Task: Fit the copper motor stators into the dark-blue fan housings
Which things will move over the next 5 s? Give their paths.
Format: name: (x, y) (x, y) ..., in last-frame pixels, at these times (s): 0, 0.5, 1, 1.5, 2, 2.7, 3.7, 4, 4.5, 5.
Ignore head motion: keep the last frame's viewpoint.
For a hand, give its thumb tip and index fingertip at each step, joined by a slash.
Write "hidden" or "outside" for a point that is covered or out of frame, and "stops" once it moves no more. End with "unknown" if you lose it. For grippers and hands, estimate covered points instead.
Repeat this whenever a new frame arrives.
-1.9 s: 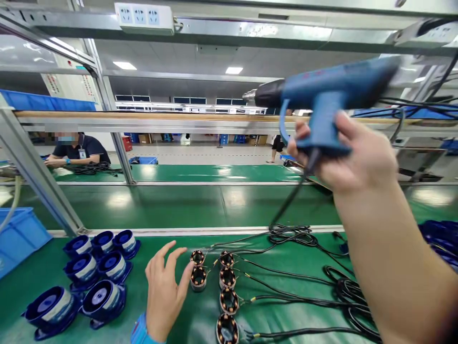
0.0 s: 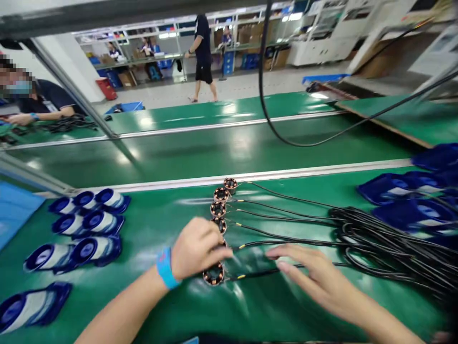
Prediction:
left hand: (232, 248)/(223, 238) (222, 289)/(232, 289) (227, 257)/(233, 250) (225, 258)/(234, 253) (226, 254)/(230, 257) (223, 233)/(234, 235) (225, 216)/(232, 217) (227, 202)/(232, 202) (227, 202)/(233, 199) (235, 190)/(237, 187)
right hand: (283, 261)/(269, 253) (236, 267)/(236, 277) (238, 242)/(236, 249) (240, 251)/(241, 249) (247, 274)/(244, 259) (237, 220)/(238, 226) (244, 201)/(242, 208) (237, 194)/(238, 204) (240, 193)/(239, 197) (253, 174)/(252, 179)

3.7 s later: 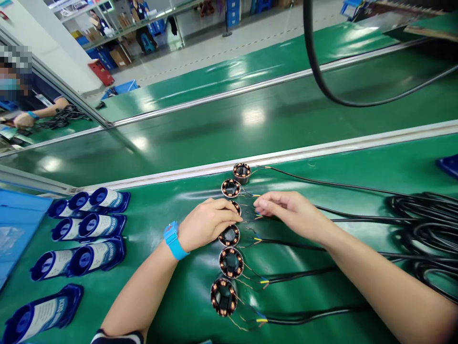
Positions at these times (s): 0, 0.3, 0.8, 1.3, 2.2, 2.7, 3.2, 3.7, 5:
copper stator with black cable: (242, 172) (242, 172) (242, 172) (244, 169) (242, 172) (233, 183) (233, 183) (239, 176) (271, 175)
dark-blue fan housing: (110, 200) (110, 200) (110, 200) (110, 200) (110, 200) (110, 200) (107, 205) (189, 178) (269, 180)
left hand: (234, 217)/(243, 218) (236, 197)/(243, 196) (236, 197)/(245, 192) (246, 181)/(249, 177) (245, 180)/(254, 170) (211, 206)/(208, 187) (110, 207)/(104, 188) (192, 190)/(185, 166) (277, 196)/(269, 149)
right hand: (260, 198)/(257, 204) (249, 187)/(251, 198) (253, 185)/(253, 188) (272, 159)/(269, 164) (287, 167)/(281, 164) unknown

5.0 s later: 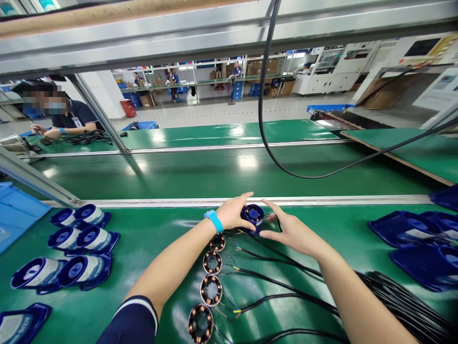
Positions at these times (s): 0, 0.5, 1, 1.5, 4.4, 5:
copper stator with black cable: (251, 213) (259, 210) (338, 216) stops
copper stator with black cable: (218, 243) (218, 243) (218, 243) (218, 243) (218, 243) (246, 227)
dark-blue fan housing: (251, 218) (258, 213) (336, 221) stops
dark-blue fan housing: (97, 239) (97, 239) (97, 239) (117, 235) hidden (307, 220)
dark-blue fan housing: (84, 270) (84, 270) (84, 270) (84, 270) (90, 278) (211, 229)
left hand: (257, 233)/(254, 195) (263, 224)/(263, 202) (216, 228)/(213, 193) (117, 238)/(117, 221) (95, 288)/(110, 236) (213, 241)/(215, 214)
right hand: (260, 229)/(262, 201) (266, 221)/(276, 193) unknown

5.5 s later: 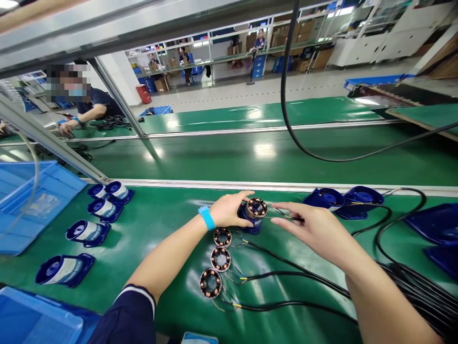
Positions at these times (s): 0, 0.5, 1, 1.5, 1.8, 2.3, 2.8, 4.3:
copper stator with black cable: (256, 207) (255, 210) (272, 213) (291, 218) (313, 224) stops
copper stator with black cable: (223, 237) (223, 237) (223, 237) (223, 237) (223, 237) (252, 216) (243, 219) (287, 206)
dark-blue fan housing: (251, 218) (254, 214) (270, 218) (303, 228) stops
dark-blue fan housing: (119, 192) (119, 192) (119, 192) (130, 192) (135, 192) (200, 198) (239, 232) (281, 213)
left hand: (253, 228)/(256, 191) (264, 227)/(262, 197) (280, 234)/(279, 198) (140, 198)/(130, 177) (134, 195)/(126, 185) (208, 204)/(199, 192) (230, 242)/(242, 200) (149, 204)/(132, 184)
right hand: (273, 217)/(270, 206) (271, 221)/(274, 194) (295, 211)/(290, 197) unknown

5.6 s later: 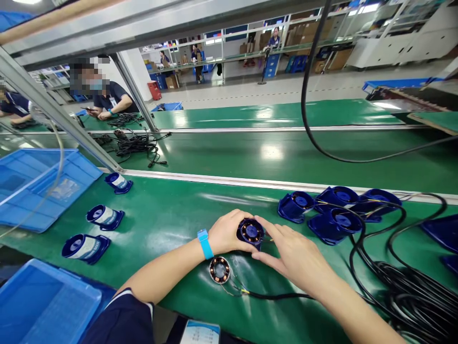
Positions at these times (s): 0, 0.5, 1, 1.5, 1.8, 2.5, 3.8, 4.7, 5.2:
copper stator with black cable: (250, 231) (261, 225) (288, 216) stops
copper stator with black cable: (220, 270) (220, 270) (220, 270) (225, 263) (237, 249) (240, 253) (246, 250) (267, 222) (303, 220)
dark-blue fan housing: (250, 236) (261, 230) (283, 222) stops
dark-blue fan housing: (104, 217) (104, 217) (104, 217) (160, 225) (228, 255) (233, 259) (244, 254) (266, 227) (300, 224)
left hand: (261, 256)/(255, 221) (268, 245)/(265, 212) (163, 212)/(149, 182) (165, 234)/(161, 212) (240, 285)/(236, 241) (248, 285)/(241, 240) (257, 279)/(251, 238) (265, 248)/(272, 197) (297, 245)/(313, 196)
right hand: (258, 250)/(260, 220) (274, 238)/(270, 211) unknown

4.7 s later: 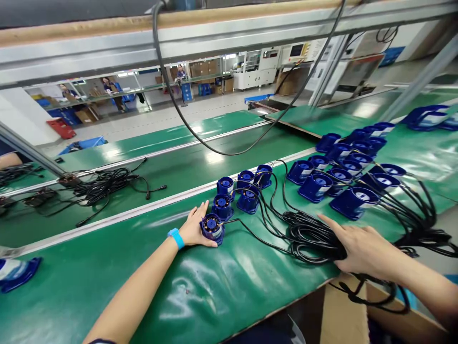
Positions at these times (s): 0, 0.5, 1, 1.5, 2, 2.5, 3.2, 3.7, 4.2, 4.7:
copper stator with black cable: (211, 225) (234, 209) (241, 208) (248, 206) (248, 206) (248, 206) (280, 191) (294, 196) hidden hidden
dark-blue fan housing: (212, 229) (233, 214) (240, 213) (246, 212) (246, 212) (246, 212) (276, 198) (290, 202) hidden hidden
left hand: (217, 249)/(209, 202) (236, 231)/(234, 188) (272, 231)/(265, 177) (288, 198)/(277, 169) (297, 180)/(282, 166) (302, 200)/(292, 170) (271, 209)/(277, 171) (289, 211)/(292, 178) (306, 205)/(305, 177) (223, 227)/(216, 206)

